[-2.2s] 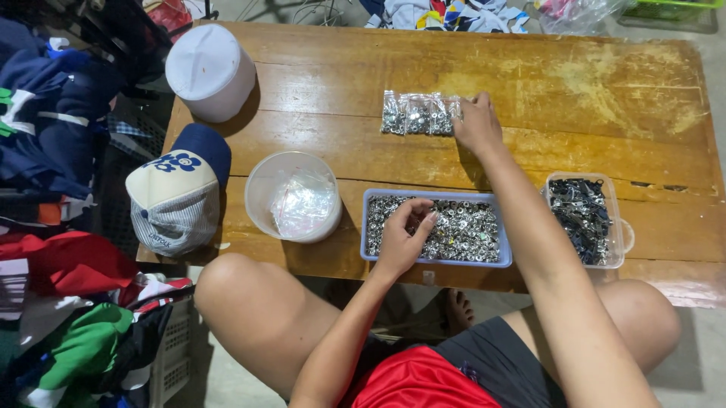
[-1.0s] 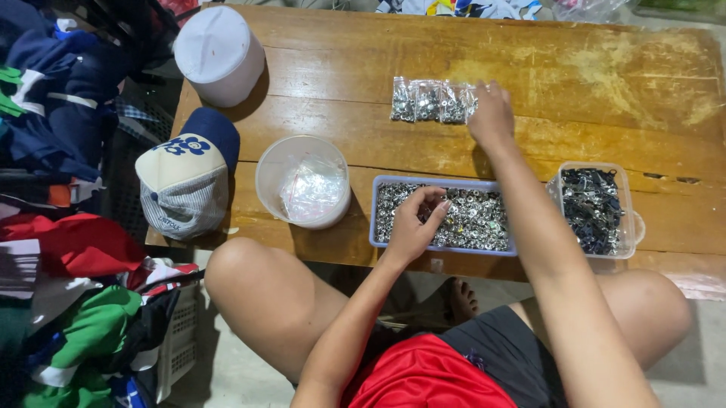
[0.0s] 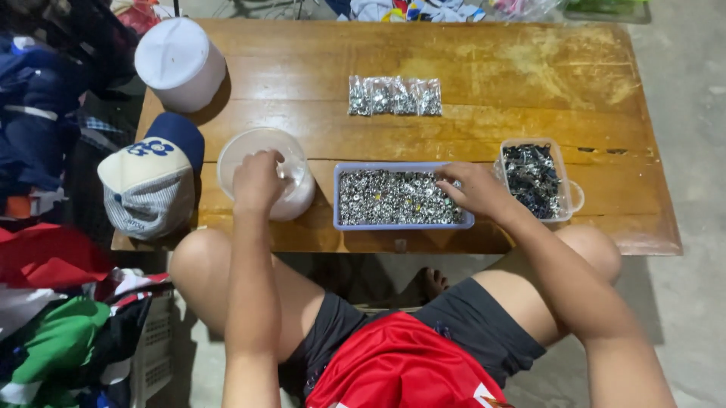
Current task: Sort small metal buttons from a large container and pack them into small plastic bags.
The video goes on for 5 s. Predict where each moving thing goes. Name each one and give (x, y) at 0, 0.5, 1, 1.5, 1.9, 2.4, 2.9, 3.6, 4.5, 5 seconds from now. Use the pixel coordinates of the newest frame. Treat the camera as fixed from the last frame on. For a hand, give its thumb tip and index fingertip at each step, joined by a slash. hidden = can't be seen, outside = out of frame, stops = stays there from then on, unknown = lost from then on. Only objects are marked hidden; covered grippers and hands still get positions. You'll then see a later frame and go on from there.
small clear zip bag: hidden (269, 149) (263, 150) (396, 191) (397, 190) (400, 192) (407, 193) stops
left hand: (284, 181)/(280, 162) (279, 150)/(272, 129) (265, 135)/(270, 123) (387, 180)/(387, 176) (386, 181)/(377, 172) (393, 182)/(387, 168) (424, 211)/(412, 166) (422, 212)/(416, 174) (423, 214)/(416, 177) (416, 205)/(412, 177)
right hand: (439, 184)/(434, 176) (437, 175)/(433, 172) (431, 179)/(425, 175) (405, 199)/(403, 177) (413, 199)/(408, 186) (417, 200)/(412, 183) (420, 194)/(418, 183) (415, 195)/(412, 185) (418, 198)/(413, 193) (417, 190)/(417, 177)

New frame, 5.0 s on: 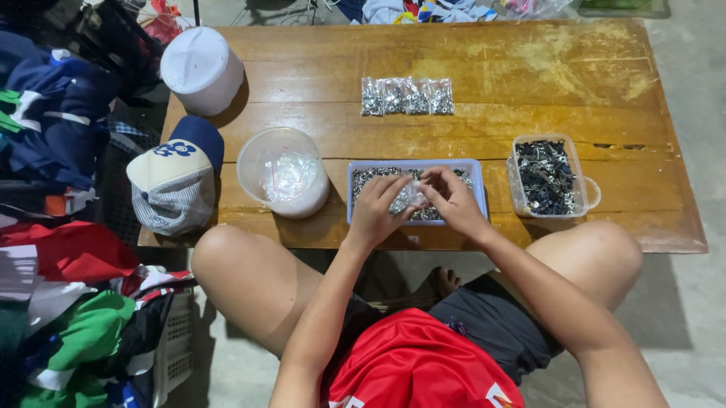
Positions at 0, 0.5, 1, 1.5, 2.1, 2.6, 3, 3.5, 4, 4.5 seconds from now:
small clear zip bag: (408, 196) (407, 200) (407, 196) (407, 195) (410, 195) (409, 203) (406, 200) (377, 185) (379, 183) (388, 185)
left hand: (418, 204)/(413, 175) (415, 204)/(413, 195) (414, 206)/(416, 177) (416, 206)/(414, 172) (418, 206)/(417, 175) (415, 209)/(416, 199) (415, 207)/(417, 189) (390, 181)/(382, 161) (396, 183)/(382, 158) (408, 192)/(389, 162)
right hand: (419, 189)/(419, 176) (405, 209)/(404, 205) (413, 201)/(406, 204) (415, 199)/(409, 203) (409, 205)/(404, 209) (405, 213)/(407, 217) (407, 208)/(403, 204) (412, 204)/(407, 185) (423, 203)/(416, 200) (419, 190)/(409, 188)

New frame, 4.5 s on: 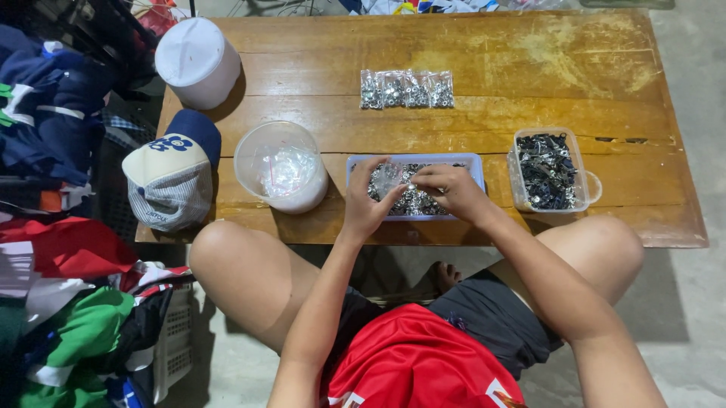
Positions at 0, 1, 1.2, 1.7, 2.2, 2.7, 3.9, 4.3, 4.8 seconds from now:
small clear zip bag: (387, 180) (396, 189) (396, 190) (397, 193) (399, 194) (400, 192) (360, 179) stops
left hand: (407, 187)/(388, 156) (412, 197)/(402, 167) (411, 197)/(402, 167) (411, 198)/(403, 169) (414, 199)/(405, 169) (413, 199)/(404, 168) (337, 159)/(362, 145) stops
right hand: (418, 185)/(409, 183) (410, 183)/(400, 181) (410, 183)/(401, 181) (409, 188)/(401, 189) (411, 185)/(400, 185) (416, 182)/(400, 182) (419, 205)/(406, 190) (421, 200)/(416, 194) (421, 188)/(416, 185)

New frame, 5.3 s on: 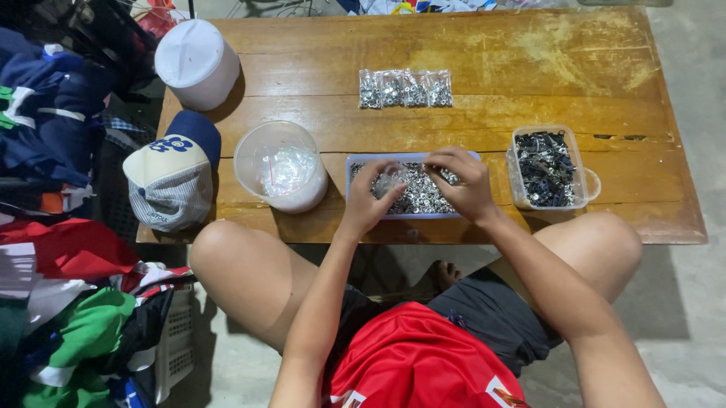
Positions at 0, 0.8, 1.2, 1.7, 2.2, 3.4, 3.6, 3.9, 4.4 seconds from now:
small clear zip bag: (388, 181) (398, 190) (398, 190) (396, 190) (413, 170) (395, 200) (390, 195) (360, 176) (359, 175)
left hand: (409, 187)/(401, 164) (417, 199)/(409, 170) (416, 198)/(408, 168) (397, 183)/(410, 164) (416, 187)/(415, 175) (368, 195)/(410, 168) (369, 186)/(398, 165) (342, 169)/(364, 151) (339, 161)/(367, 145)
right hand: (425, 167)/(423, 163) (409, 183)/(405, 180) (411, 184)/(402, 177) (407, 201)/(401, 170) (415, 185)/(419, 169) (407, 222)/(408, 209) (402, 222)/(398, 204) (415, 195)/(410, 176) (422, 200)/(416, 185)

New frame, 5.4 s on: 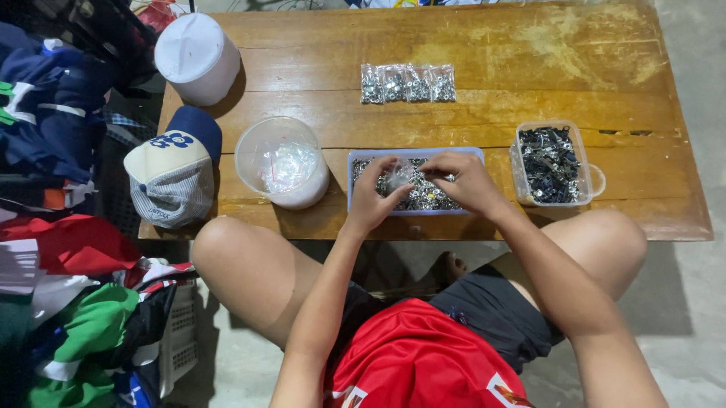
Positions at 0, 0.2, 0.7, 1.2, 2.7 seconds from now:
small clear zip bag: (396, 178) (402, 181) (402, 189) (402, 188) (360, 171)
left hand: (416, 187)/(401, 157) (419, 195)/(407, 163) (421, 198)/(413, 166) (421, 198)/(413, 167) (334, 155)/(361, 142)
right hand: (424, 178)/(419, 171) (423, 169)/(416, 166) (420, 181)/(410, 183) (415, 179)/(405, 177) (409, 214)/(418, 210)

